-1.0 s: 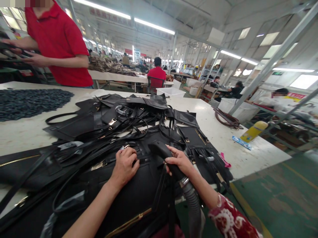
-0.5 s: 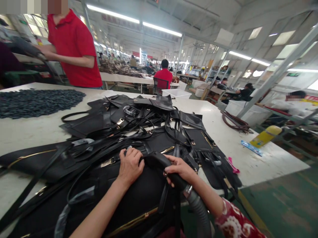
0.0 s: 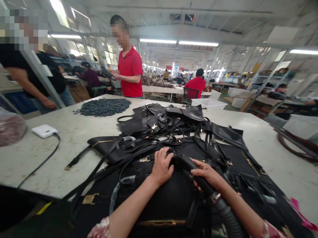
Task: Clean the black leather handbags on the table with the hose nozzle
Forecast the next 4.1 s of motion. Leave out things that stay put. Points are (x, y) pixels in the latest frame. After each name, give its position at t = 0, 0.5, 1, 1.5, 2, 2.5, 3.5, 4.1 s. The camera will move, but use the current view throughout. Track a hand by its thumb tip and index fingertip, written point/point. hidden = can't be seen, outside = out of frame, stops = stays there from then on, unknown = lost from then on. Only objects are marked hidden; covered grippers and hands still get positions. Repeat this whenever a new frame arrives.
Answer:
black hose nozzle: (191, 169) (191, 175) (218, 192) (255, 216) (219, 194) (226, 180) (187, 150) (190, 165)
black leather handbag: (159, 202) (154, 203) (150, 125) (151, 161) (152, 164) (152, 164) (150, 170) (150, 170)
left hand: (171, 166)/(173, 156) (158, 182)/(157, 166) (127, 113)/(137, 108) (168, 190)/(177, 184) (192, 197)/(195, 182) (190, 200)/(194, 182) (187, 203)/(190, 194) (152, 190)/(161, 178)
right hand: (194, 173)/(189, 160) (193, 185)/(197, 168) unknown

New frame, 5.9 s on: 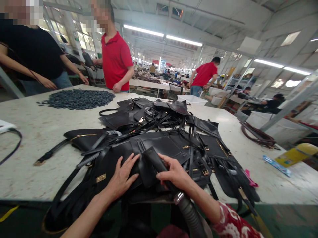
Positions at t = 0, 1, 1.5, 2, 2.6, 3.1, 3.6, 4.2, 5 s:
black hose nozzle: (159, 165) (178, 190) (169, 184) (164, 172) (160, 160) (142, 150) (145, 148) (139, 146) (139, 156)
black leather handbag: (142, 159) (141, 163) (142, 161) (137, 161) (138, 168) (132, 171) (135, 166) (138, 168) (140, 163)
left hand: (135, 173)/(140, 157) (141, 197)/(144, 192) (141, 181)/(142, 189) (146, 182)/(140, 193) (132, 163)/(131, 164) (126, 150)/(128, 145) (131, 145)/(131, 145) (131, 151)/(133, 145) (125, 156)/(126, 150)
right hand: (161, 180)/(158, 156) (188, 218)/(176, 179) (173, 208)/(166, 172) unknown

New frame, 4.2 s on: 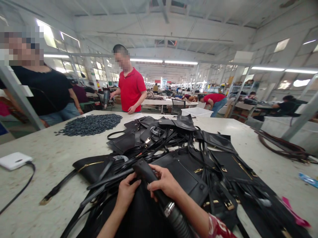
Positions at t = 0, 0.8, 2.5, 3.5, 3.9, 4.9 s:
black hose nozzle: (148, 177) (149, 190) hidden hidden outside (180, 203)
black leather handbag: (149, 202) (157, 195) hidden (166, 124) stops
black leather handbag: hidden hidden (175, 174) (172, 172) (165, 185) (163, 197)
left hand: (140, 180)/(142, 173) (134, 187)/(135, 179) unknown
right hand: (149, 190)/(146, 167) (154, 205)/(145, 183) unknown

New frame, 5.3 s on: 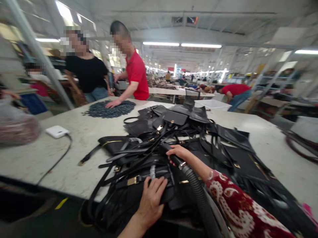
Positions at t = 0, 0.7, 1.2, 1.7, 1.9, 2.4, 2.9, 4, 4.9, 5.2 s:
black hose nozzle: (170, 153) (223, 205) (257, 220) (228, 213) (218, 195) (226, 211) (228, 211) (200, 160) (199, 164) (177, 158)
black leather handbag: (166, 173) (158, 183) (165, 176) (167, 174) (168, 174) (167, 174) (165, 173) (157, 179) stops
left hand: (159, 201)/(169, 182) (148, 208)/(159, 189) (193, 207)/(205, 187) (192, 196)/(199, 193) (190, 192)/(194, 192) (190, 192)/(190, 176) (188, 184)/(188, 171) (185, 192)/(188, 175) (185, 196)/(188, 177) (185, 198)/(188, 178)
right hand: (168, 155)/(165, 151) (231, 224)/(220, 193) outside/(254, 206) outside/(223, 200) (228, 217)/(217, 184) (241, 237)/(217, 197) (244, 235)/(219, 195) (203, 165)/(195, 155) (202, 169)/(194, 157) (178, 166)/(172, 153)

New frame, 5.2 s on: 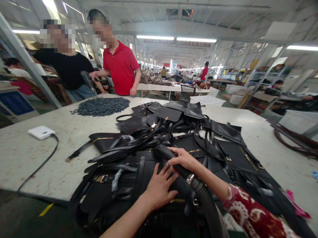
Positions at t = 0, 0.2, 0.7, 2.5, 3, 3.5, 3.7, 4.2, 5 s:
black hose nozzle: (168, 155) (147, 159) (152, 141) (227, 202) (212, 189) (197, 165) (195, 172) (171, 207) (167, 230)
left hand: (176, 196)/(179, 175) (177, 195)/(176, 178) (169, 186)/(171, 170) unknown
right hand: (168, 163)/(163, 151) (146, 164)/(143, 161) (150, 147)/(148, 139) (232, 220)/(225, 190) (214, 193)/(210, 176) (196, 169)/(199, 158) (193, 183)/(196, 165) (178, 229)/(168, 192) outside/(164, 216)

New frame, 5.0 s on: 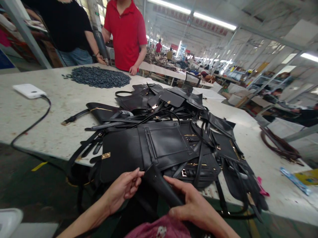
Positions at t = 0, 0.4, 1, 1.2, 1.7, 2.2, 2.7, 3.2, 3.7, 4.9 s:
black hose nozzle: (163, 188) (167, 185) (170, 172) (167, 169) (167, 167) (174, 158) (173, 173) (183, 170) (186, 177) (180, 169)
black leather handbag: (147, 149) (148, 147) (147, 148) (147, 150) (148, 151) (150, 152) (151, 154) (152, 153) stops
left hand: (141, 170)/(146, 177) (141, 173)/(147, 173) (149, 166)/(150, 168) (151, 170)/(149, 174) (152, 171)/(152, 170) (149, 164)/(151, 161) (153, 166)/(154, 162) (159, 165)/(154, 160) (161, 165)/(157, 162) (154, 166)/(157, 163)
right hand: (172, 218)/(161, 178) (175, 215)/(165, 176) (176, 190)/(170, 162) (170, 183)/(163, 158) (171, 181)/(164, 158) (176, 170)/(172, 150) (178, 193)/(173, 163) (183, 189)/(185, 162) (188, 198)/(188, 169) (181, 187)/(181, 161)

